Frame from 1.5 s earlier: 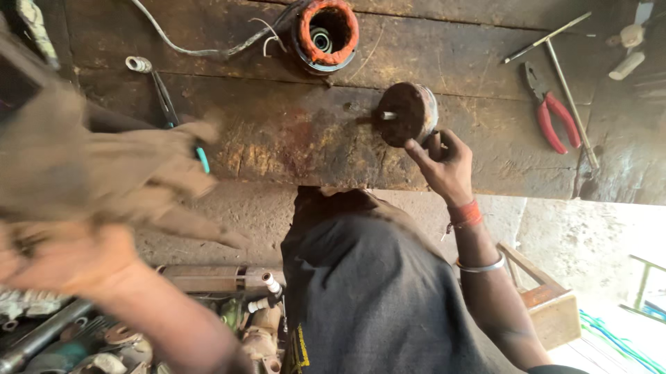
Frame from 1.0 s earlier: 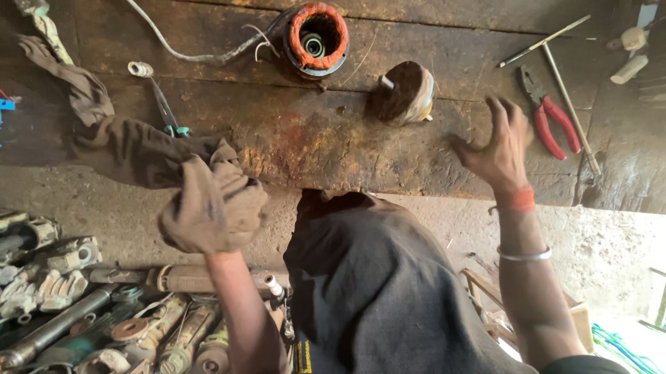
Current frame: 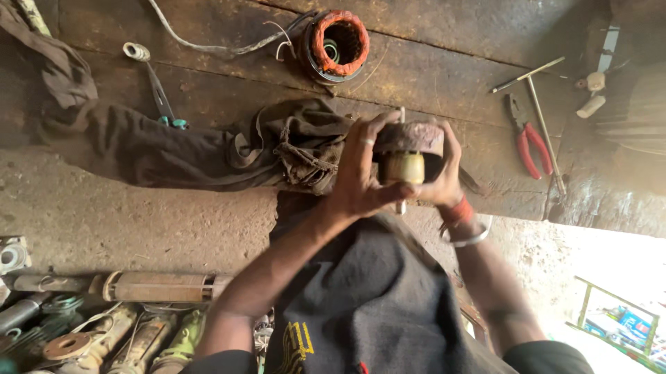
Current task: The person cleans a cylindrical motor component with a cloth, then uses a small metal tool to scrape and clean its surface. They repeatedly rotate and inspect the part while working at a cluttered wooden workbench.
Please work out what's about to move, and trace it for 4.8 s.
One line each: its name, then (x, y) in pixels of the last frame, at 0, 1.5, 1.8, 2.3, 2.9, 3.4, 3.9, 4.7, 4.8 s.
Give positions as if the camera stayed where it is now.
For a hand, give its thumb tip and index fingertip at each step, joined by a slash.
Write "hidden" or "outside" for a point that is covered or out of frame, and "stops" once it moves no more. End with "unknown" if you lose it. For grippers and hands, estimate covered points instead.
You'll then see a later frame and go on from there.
motor rotor with round end cover: (407, 152) (415, 195) (403, 192) (340, 185) (355, 167) (364, 183) (372, 174) (402, 176) (405, 168)
brown cloth rag: (234, 154) (235, 136) (229, 139) (237, 151) (248, 147) (244, 150) (193, 79) (183, 90) (183, 90)
left hand: (405, 176)/(392, 112) (312, 139)/(298, 145) (223, 141)/(254, 130) (321, 182)/(319, 163) (345, 149)/(325, 124) (333, 184)/(342, 155) (204, 86)/(203, 53) (411, 156)/(392, 159) (417, 156)/(390, 156)
right hand: (402, 190)/(419, 128) (380, 239)/(458, 171) (372, 235)/(442, 169) (334, 226)/(335, 140) (341, 197)/(343, 145) (350, 234)/(373, 130) (351, 209)/(379, 134) (422, 220)/(474, 156) (452, 211)/(487, 171)

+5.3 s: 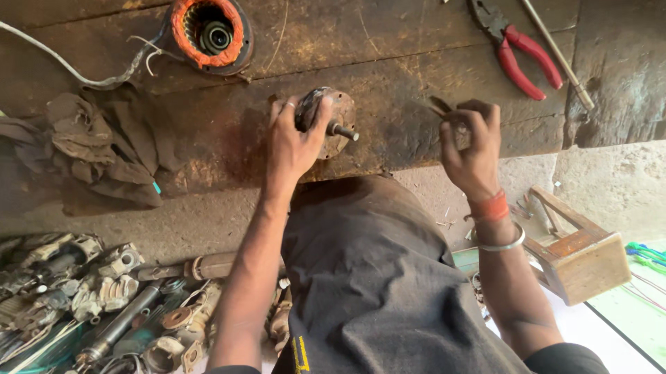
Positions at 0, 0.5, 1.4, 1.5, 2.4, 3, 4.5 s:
motor rotor with round end cover: (326, 123) (323, 121) (333, 119) (333, 118) (331, 115) (324, 111) (329, 109)
small reddish-brown sandpaper piece: (444, 110) (390, 161) (330, 147) (334, 140) (347, 140) (333, 139) (344, 150)
left hand: (330, 103)/(310, 101) (345, 113)/(320, 106) (358, 98)/(323, 83) (358, 98)/(326, 85) (356, 98)/(330, 91) (354, 99)/(326, 90) (353, 95)/(325, 81)
right hand: (447, 128)/(453, 120) (380, 167)/(393, 169) (321, 163)/(320, 148) (321, 146)/(321, 136) (337, 132)/(340, 143) (327, 144)/(330, 144) (325, 141)/(326, 135)

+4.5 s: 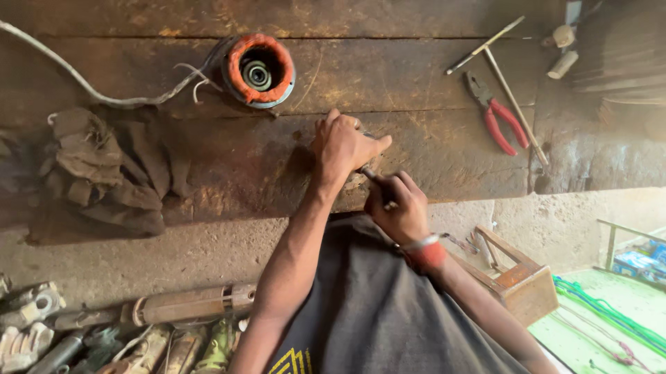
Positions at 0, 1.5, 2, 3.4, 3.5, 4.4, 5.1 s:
small reddish-brown sandpaper piece: (383, 190) (373, 190) (374, 180) (406, 207) (411, 193) (378, 187) (370, 183)
right hand: (366, 181)/(368, 176) (371, 170)/(368, 180) (365, 185)/(367, 169) (403, 192)/(406, 202) (407, 186)/(411, 194) (372, 173)/(385, 181) (371, 181)/(381, 181)

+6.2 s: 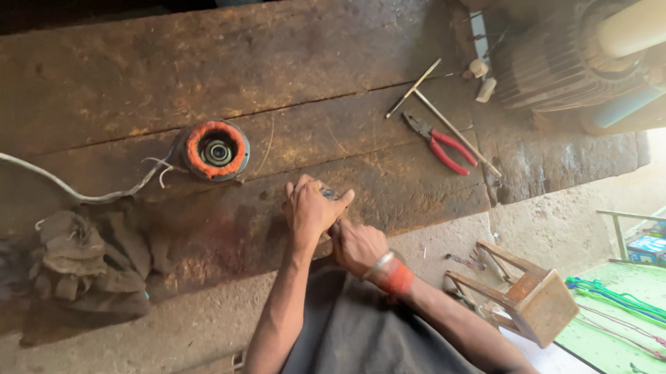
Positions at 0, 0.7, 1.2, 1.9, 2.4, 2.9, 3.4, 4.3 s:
motor rotor with round end cover: (326, 205) (323, 214) (323, 215) (324, 215) (325, 216) (325, 218) (308, 213) (299, 213)
small reddish-brown sandpaper piece: (336, 231) (344, 253) (346, 255) (335, 250) (345, 248) (354, 254) (339, 240) (342, 250)
left hand: (351, 199)/(322, 193) (348, 199)/(320, 194) (346, 196)/(318, 192) (347, 197)/(320, 197) (346, 198)/(320, 198) (343, 196)/(317, 198) (307, 199)/(287, 191) (308, 181)/(292, 193)
right hand: (335, 236)/(345, 241) (338, 241)/(343, 242) (340, 248)/(339, 237) (339, 238)/(342, 240) (342, 240)/(349, 246) (346, 227)/(348, 246) (338, 215)/(343, 240) (336, 232)/(340, 244)

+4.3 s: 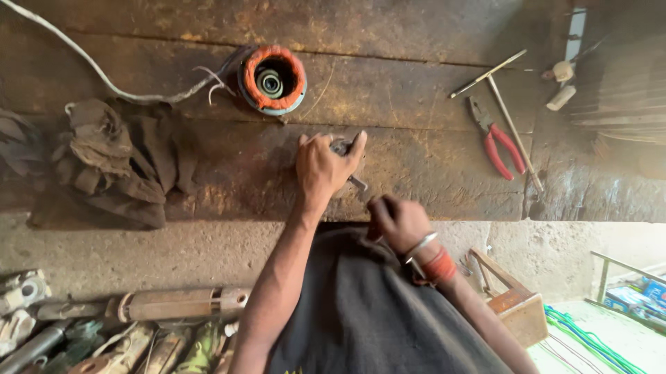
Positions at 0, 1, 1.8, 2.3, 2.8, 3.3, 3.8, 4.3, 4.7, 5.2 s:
motor rotor with round end cover: (341, 163) (335, 160) (339, 153) (339, 151) (341, 152) (345, 156) (341, 158) (341, 153) (340, 157) (355, 173)
small reddish-brown sandpaper piece: (376, 215) (362, 206) (356, 201) (347, 189) (351, 185) (352, 194) (346, 201) (345, 195) (371, 223) (448, 132)
left hand: (365, 134)/(340, 140) (354, 135)/(334, 143) (358, 132)/(339, 137) (362, 133)/(345, 139) (364, 134)/(342, 136) (368, 136)/(346, 138) (366, 136)/(345, 135) (365, 139)/(344, 140) (369, 136)/(343, 132) (371, 188)/(358, 160)
right hand: (377, 195)/(374, 209) (357, 177)/(359, 196) (353, 180)/(358, 188) (358, 174)/(353, 197) (354, 176)/(364, 191) (349, 179)/(363, 188) (356, 173)/(346, 196) (357, 176)/(352, 202) (379, 200)/(376, 211) (417, 177)/(398, 178)

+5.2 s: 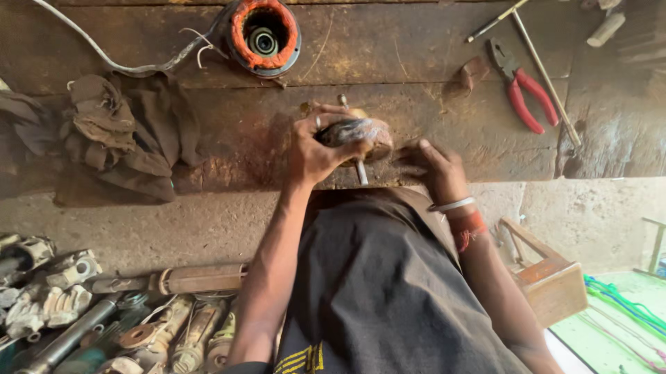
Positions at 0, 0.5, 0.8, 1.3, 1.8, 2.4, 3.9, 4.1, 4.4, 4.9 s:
motor rotor with round end cover: (353, 137) (406, 175) (392, 175) (394, 172) (389, 170) (389, 167) (390, 164) (389, 163) (394, 175) (429, 271)
left hand: (369, 151)/(357, 124) (405, 229)/(401, 115) (411, 207)/(406, 139) (418, 195)/(399, 151) (413, 188)/(397, 147) (411, 178)/(399, 140) (405, 193)/(388, 142) (400, 198)/(387, 139) (394, 217)/(379, 135) (427, 319)/(430, 234)
right hand: (424, 140)/(406, 143) (403, 224)/(406, 136) (383, 204)/(410, 133) (385, 194)/(405, 135) (385, 188)/(396, 132) (389, 187)/(393, 133) (385, 203)/(407, 125) (388, 197)/(405, 123) (408, 192)/(420, 151) (494, 308)/(442, 236)

